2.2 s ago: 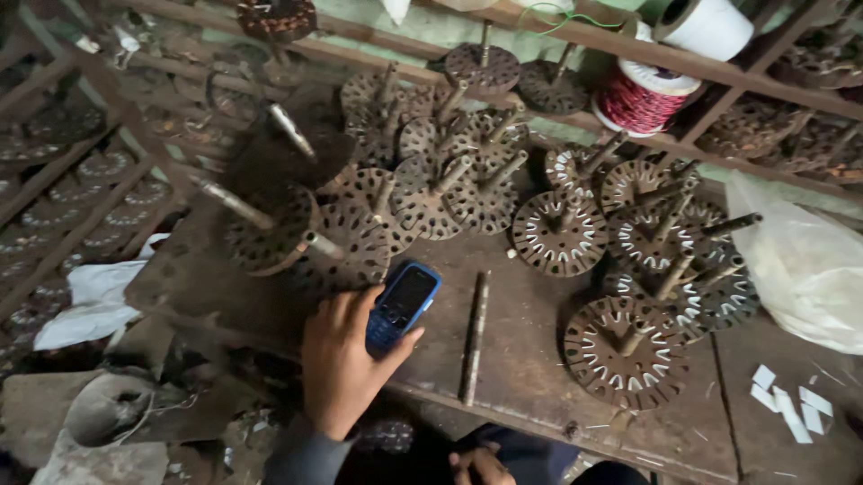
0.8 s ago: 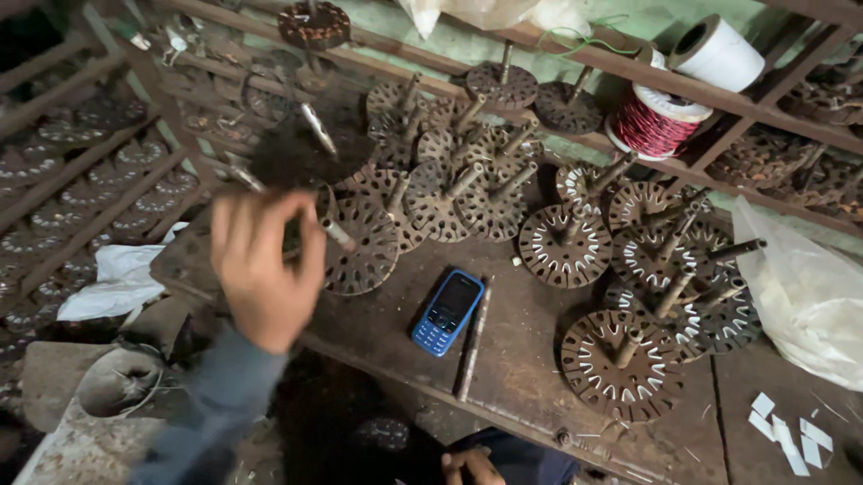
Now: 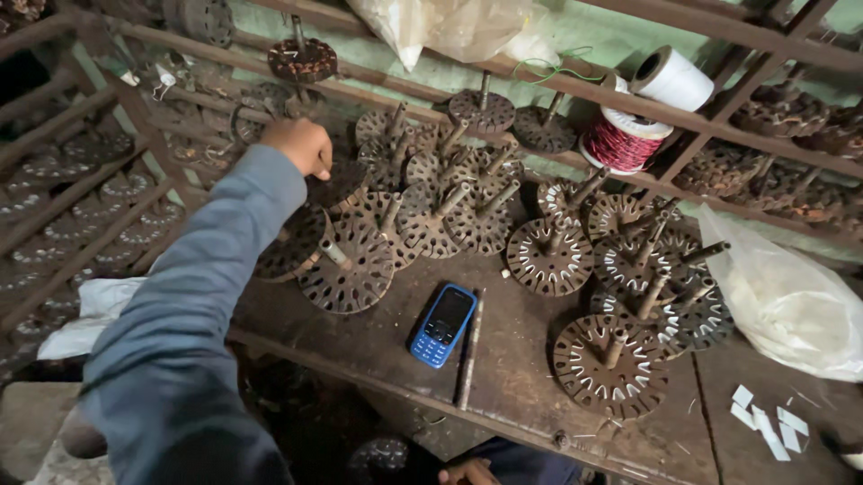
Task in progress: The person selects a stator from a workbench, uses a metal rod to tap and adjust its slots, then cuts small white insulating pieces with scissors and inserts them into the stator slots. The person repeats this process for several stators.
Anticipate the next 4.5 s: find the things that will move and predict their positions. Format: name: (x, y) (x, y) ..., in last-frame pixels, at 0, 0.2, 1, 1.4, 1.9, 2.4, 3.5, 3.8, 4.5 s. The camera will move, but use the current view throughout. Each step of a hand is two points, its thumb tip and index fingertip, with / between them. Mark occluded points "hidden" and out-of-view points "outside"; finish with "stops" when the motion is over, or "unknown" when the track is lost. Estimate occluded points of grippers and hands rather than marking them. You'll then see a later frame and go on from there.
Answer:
dark rusty stator with shaft: (333, 179) (324, 177) (307, 165) (300, 166) (300, 167) (300, 168) (298, 168) (301, 166) (323, 165)
left hand: (322, 178)/(321, 167) (318, 165)/(322, 151) (300, 120)/(292, 119) (291, 128)/(289, 123) (297, 127)/(295, 121) (302, 129)/(301, 124) (312, 113)/(301, 109) (309, 110)/(301, 106) (354, 156)/(350, 158)
right hand: (442, 455)/(452, 468) (440, 455)/(451, 467) (447, 466)/(455, 475) (452, 467)/(456, 477) (444, 470)/(452, 480) (447, 471)/(455, 476) (444, 473)/(452, 477) (443, 473)/(450, 477) (447, 471)/(471, 440)

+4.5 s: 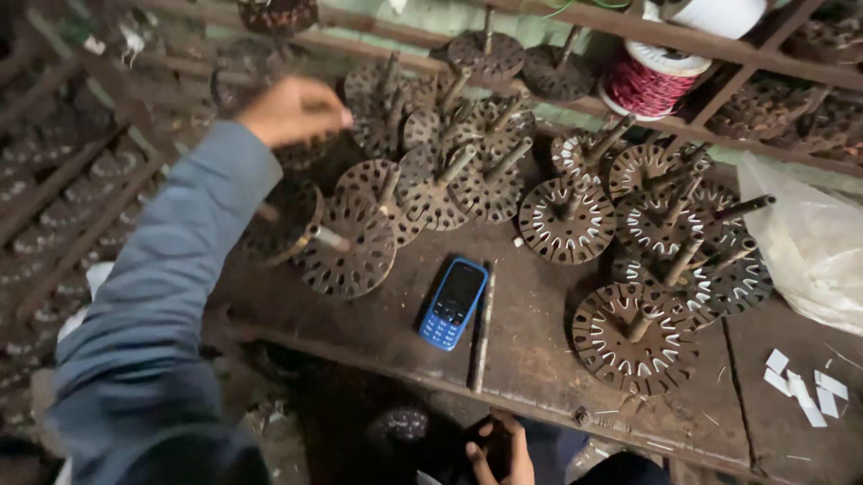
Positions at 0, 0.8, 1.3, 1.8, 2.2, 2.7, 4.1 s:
yellowish slotted stator with shaft: (494, 127) (494, 127) (494, 127) (511, 119) (517, 124) (583, 59) (578, 384)
left hand: (343, 122)/(340, 124) (357, 175)/(356, 172) (442, 90)/(436, 80) (527, 111)/(512, 95) (537, 107)/(519, 93) (620, 2)/outside (568, 402)/(574, 368)
right hand: (471, 444)/(493, 413) (469, 440)/(483, 421) (480, 429)/(485, 429) (476, 416)/(489, 428) (474, 416)/(486, 428) (476, 421)/(485, 433) (593, 392)/(631, 383)

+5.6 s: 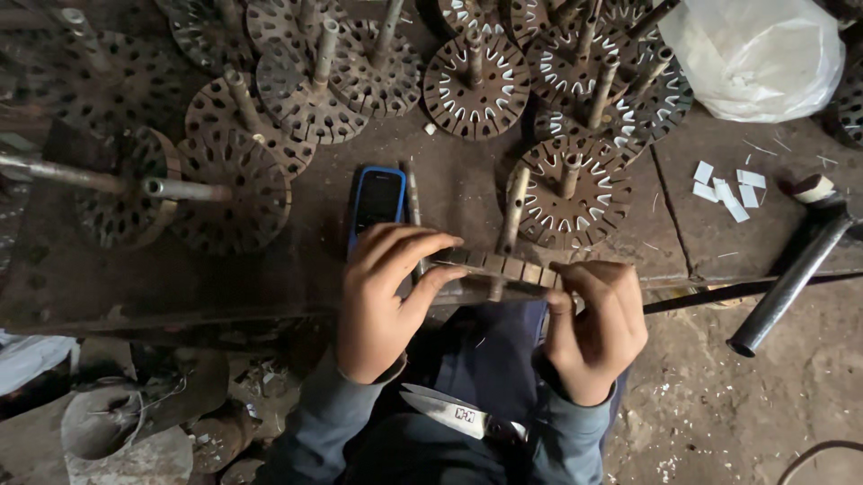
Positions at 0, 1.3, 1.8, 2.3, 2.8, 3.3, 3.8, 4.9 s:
blue mobile phone: (376, 213) (362, 214) (352, 187) (340, 187) stops
thin metal rod: (414, 213) (414, 213) (414, 213) (414, 213) (430, 303) (436, 376) (540, 420) (497, 357)
yellowish slotted stator with shaft: (502, 267) (494, 244) (494, 244) (526, 246) (528, 234) (529, 236) (525, 246) (513, 249)
left hand: (457, 266)/(448, 237) (369, 245)/(335, 202) (368, 214)/(357, 175) (453, 245)/(447, 197) (496, 226)/(487, 190) (504, 218)/(491, 206) (512, 219)/(493, 207) (504, 221)/(490, 204)
right hand: (560, 278)/(583, 263) (574, 260)/(609, 245) (543, 258)/(584, 237) (464, 287)/(483, 299) (423, 325)/(444, 307) (438, 434)/(427, 418) (476, 394)/(482, 383) (472, 363)/(473, 364)

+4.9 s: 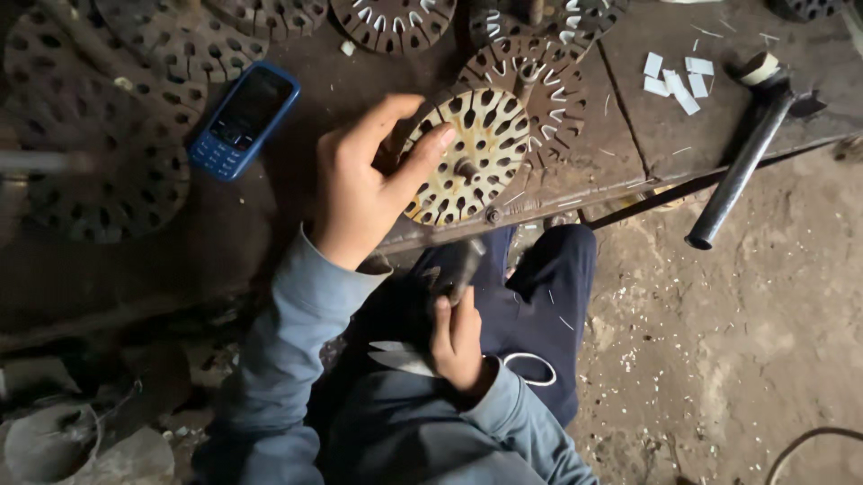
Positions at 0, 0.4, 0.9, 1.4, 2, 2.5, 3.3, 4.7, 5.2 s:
thin metal rod: (461, 280) (451, 263) (467, 264) (524, 292) (514, 291) (460, 256) (618, 290) (461, 258) (466, 251)
yellowish slotted stator with shaft: (461, 158) (463, 150) (433, 135) (397, 162) (411, 163) (404, 156) (401, 150) (382, 136) (382, 140)
left hand: (447, 126)/(427, 107) (447, 137)/(424, 126) (429, 147)/(443, 128) (399, 156)/(381, 128) (436, 150)/(434, 138) (441, 156)/(438, 140) (403, 93)/(410, 108) (366, 60)/(381, 77) (368, 65)/(385, 81)
right hand: (437, 290)/(439, 291) (437, 284)/(438, 289) (456, 290)/(455, 299) (485, 319)/(482, 315) (482, 309)/(477, 311) (466, 296)/(462, 312) (537, 300)/(587, 288) (462, 286)/(481, 252) (471, 290)/(484, 272)

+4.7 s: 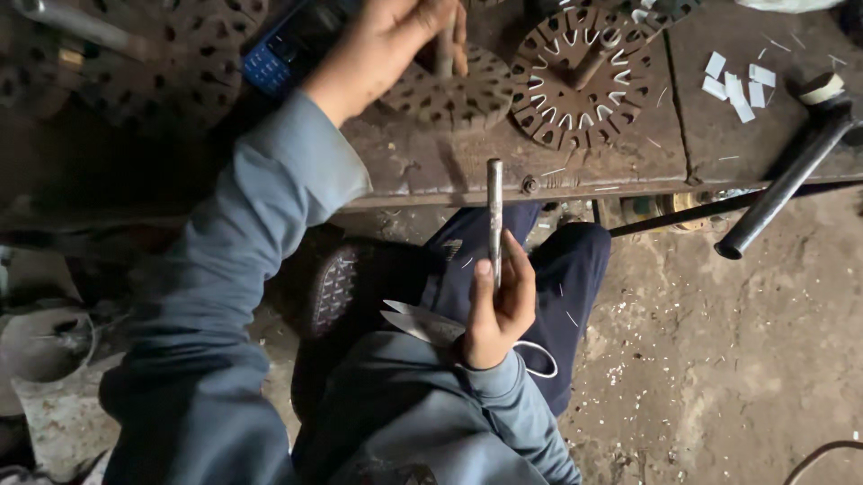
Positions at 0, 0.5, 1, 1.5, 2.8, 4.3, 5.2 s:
thin metal rod: (495, 229) (500, 225) (490, 219) (464, 221) (483, 219) (555, 253) (747, 276)
yellowish slotted stator with shaft: (445, 88) (444, 92) (430, 91) (426, 88) (445, 84) (449, 106) (457, 74)
left hand: (446, 5)/(454, 28) (447, 12)/(458, 34) (452, 22)/(440, 48) (448, 30)/(441, 27) (449, 15)/(456, 29) outside/(444, 16) outside
right hand: (492, 257)/(516, 227) (497, 264)/(514, 249) (504, 260)/(502, 245) (480, 262)/(477, 241) (480, 252)/(459, 229) (537, 233)/(555, 213) (630, 249)/(697, 234)

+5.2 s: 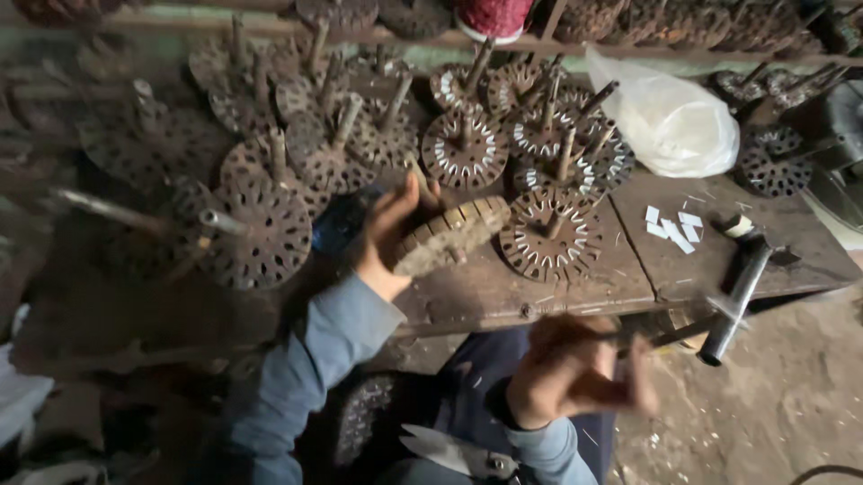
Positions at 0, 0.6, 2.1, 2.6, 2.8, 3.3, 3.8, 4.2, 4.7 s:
thin metal rod: (661, 339) (546, 252) (589, 315) (592, 304) (664, 375) (729, 383) (709, 396) (783, 383) (705, 376)
yellowish slotted stator with shaft: (450, 234) (499, 260) (512, 265) (498, 262) (492, 261) (513, 308) (545, 328) (546, 331) (562, 333)
left hand: (406, 179)/(426, 189) (457, 245)/(479, 237) (462, 261)/(487, 239) (460, 253)/(493, 234) (463, 257)/(494, 244) (489, 229)/(513, 254) (496, 262)/(523, 279) (500, 267)/(528, 283) (540, 286)/(555, 297)
right hand: (584, 333)/(621, 316) (550, 320)/(562, 299) (585, 361)/(602, 345) (582, 346)/(601, 345) (660, 404)/(685, 390) (664, 405)/(702, 378) (674, 428)/(710, 401) (772, 425)/(800, 393) (740, 424)/(740, 396)

